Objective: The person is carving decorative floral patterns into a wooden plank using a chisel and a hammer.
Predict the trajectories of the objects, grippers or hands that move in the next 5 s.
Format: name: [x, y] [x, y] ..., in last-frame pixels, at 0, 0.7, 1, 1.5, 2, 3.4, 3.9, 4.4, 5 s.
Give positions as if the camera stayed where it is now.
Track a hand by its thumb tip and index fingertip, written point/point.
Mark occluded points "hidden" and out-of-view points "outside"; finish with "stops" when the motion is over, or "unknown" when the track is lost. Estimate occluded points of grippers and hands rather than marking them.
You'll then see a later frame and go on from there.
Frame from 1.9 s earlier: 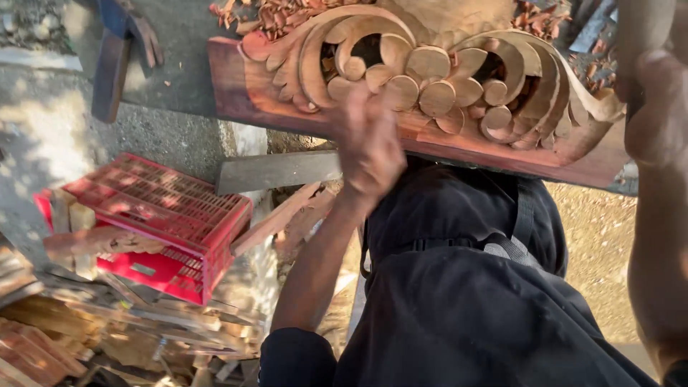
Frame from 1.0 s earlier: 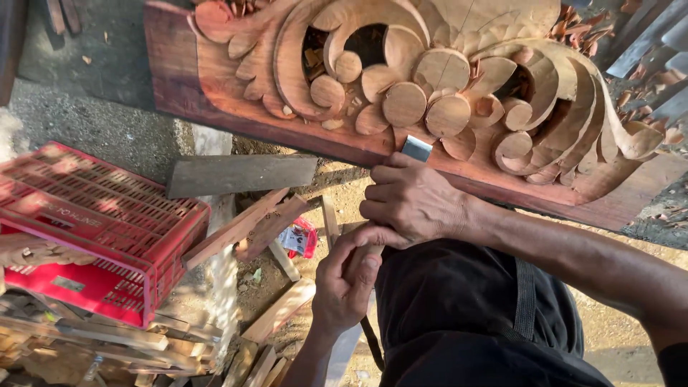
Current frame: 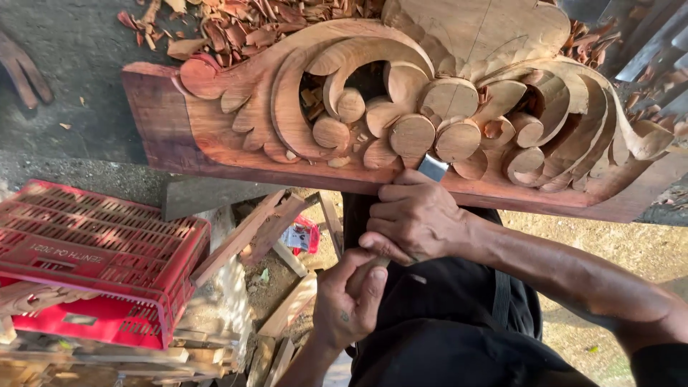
wide flat chisel with pale wooden handle: [398, 220] [388, 223] [389, 221] [396, 228] [401, 226] [374, 255] [359, 255] hidden outside
left hand: [379, 271]/[377, 259] [360, 284]/[367, 247] [375, 276]/[375, 244] [383, 286]/[388, 266] [395, 283]/[388, 262] [376, 307]/[366, 274] [366, 312]/[348, 277] unknown
right hand: [361, 243]/[390, 235] [359, 252]/[375, 229] [365, 243]/[377, 231] [365, 273]/[389, 246] [372, 256]/[400, 245] [423, 223]/[445, 200] [463, 161]/[479, 167] outside outside

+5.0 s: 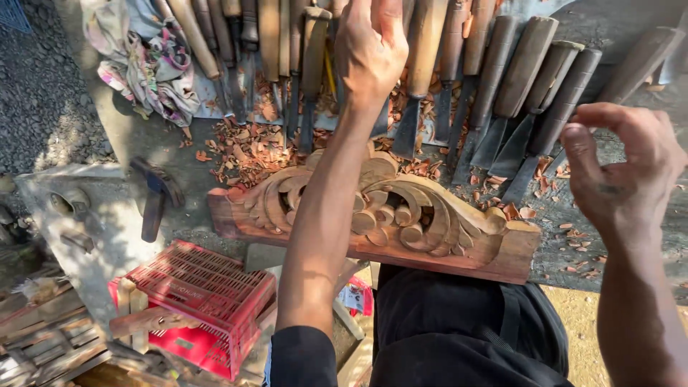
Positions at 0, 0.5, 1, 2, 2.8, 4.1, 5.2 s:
wide flat chisel with pale wooden handle: [327, 135] [401, 89] stops
chisel with reddish-brown handle: hidden hidden hidden [349, 279] [338, 275] [327, 274] [325, 276]
left hand: outside [351, 159]/[348, 150] [352, 283]/[347, 273] [362, 299]/[346, 281] [343, 299]/[343, 281] [329, 301]/[330, 280] [322, 298]/[322, 279]
right hand: [571, 131]/[579, 125] [416, 110]/[418, 59] [481, 147]/[485, 143] [349, 292]/[346, 281] [342, 292]/[339, 278] [329, 290]/[326, 274] [327, 291]/[325, 273]

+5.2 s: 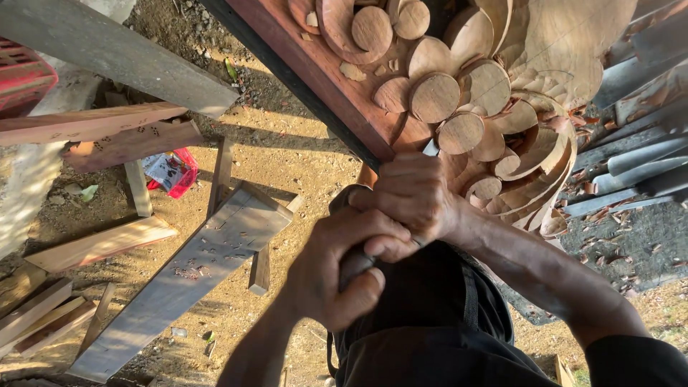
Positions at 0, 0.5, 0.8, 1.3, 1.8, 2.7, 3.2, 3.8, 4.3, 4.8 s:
chisel with reddish-brown handle: [387, 224] [415, 267] [396, 232] [496, 257] [546, 235] outside hidden hidden hidden hidden
left hand: [376, 279]/[399, 240] [391, 340]/[421, 312] [392, 297]/[410, 254] [421, 187]/[419, 143] [428, 199]/[427, 147] [440, 219]/[466, 169] [455, 242]/[486, 194] [450, 256]/[471, 216] [454, 265]/[468, 232] outside
right hand: [366, 249]/[360, 198] [387, 312]/[390, 250] [376, 271]/[366, 220] [476, 264]/[481, 233] [575, 223]/[548, 207] [679, 199]/outside outside outside outside [686, 233]/outside

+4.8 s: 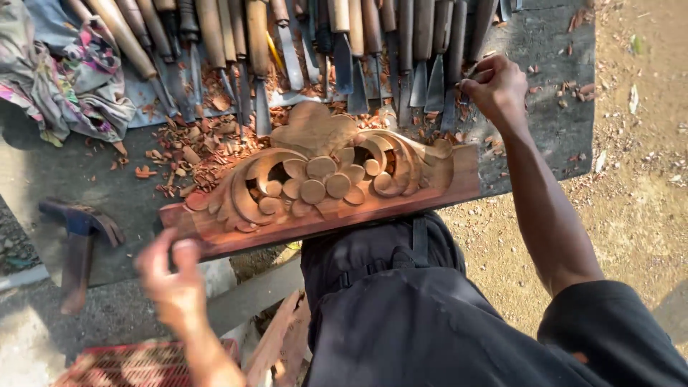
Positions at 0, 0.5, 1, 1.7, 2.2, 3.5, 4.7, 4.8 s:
claw hammer: [77, 247] [77, 247] [88, 216] [204, 213] [264, 198] [271, 198] [219, 183] [203, 191]
chisel with long dark wooden handle: [454, 65] [407, 130] [346, 167] [340, 176] [337, 181] hidden [304, 208] [305, 209]
left hand: [185, 247]/[171, 239] [110, 247]/[72, 234] [111, 215]/[93, 215] [245, 207]/[220, 169] [258, 195]/[270, 166] [284, 200]/[289, 156] [252, 200]/[229, 203] [243, 209]/[220, 211]
right hand: [465, 83]/[478, 70] [397, 139]/[402, 132] [318, 182]/[329, 170] [334, 205]/[330, 185] [330, 197]/[332, 174] [349, 189]/[350, 174] [290, 225]/[301, 211] [292, 224]/[302, 211]

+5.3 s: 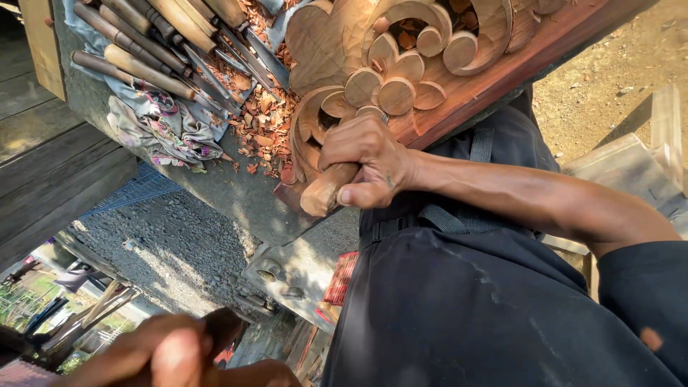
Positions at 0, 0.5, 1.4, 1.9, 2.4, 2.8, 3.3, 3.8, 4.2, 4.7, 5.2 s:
claw hammer: [215, 333] [212, 242] [312, 215] [218, 246] [214, 261] [220, 251] stops
chisel with long dark wooden handle: [342, 172] [342, 209] [342, 179] outside outside outside outside outside outside outside hidden
left hand: [220, 333]/[202, 340] [259, 224]/[245, 239] [297, 244]/[286, 230] [223, 252]/[210, 255] [223, 271]/[199, 275] [314, 205]/[275, 192] [297, 204]/[268, 194] [296, 204]/[268, 194] [297, 201]/[268, 191] [293, 205]/[262, 197] [288, 209]/[261, 199]
right hand: [343, 199]/[336, 171] [347, 238]/[344, 210] [353, 205]/[332, 176] outside outside outside outside outside outside outside outside

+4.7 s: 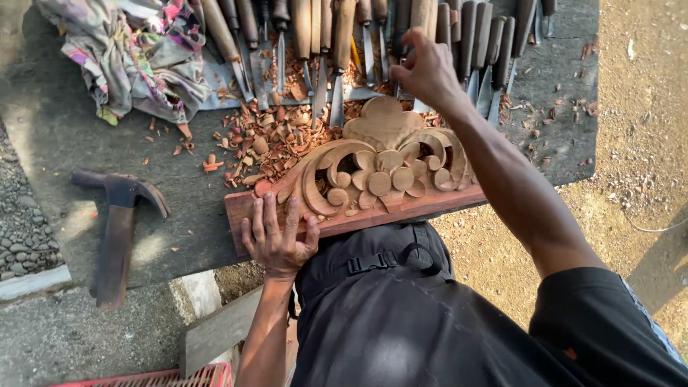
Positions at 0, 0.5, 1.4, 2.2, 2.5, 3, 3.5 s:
narrow chisel with black handle: [400, 38] [401, 113] [403, 243] [392, 242] [391, 240] stops
left hand: [309, 215]/[292, 193] [296, 218]/[281, 195] [416, 268]/[405, 257] [403, 253]/[401, 250] [403, 259]/[389, 253] [404, 252]/[398, 249] [398, 247]/[393, 242]
right hand: [397, 64]/[405, 46] [416, 97]/[413, 92] [402, 268]/[404, 247] [386, 257]/[385, 251] [393, 270]/[389, 254] [381, 257]/[377, 250] [374, 253]/[383, 244]

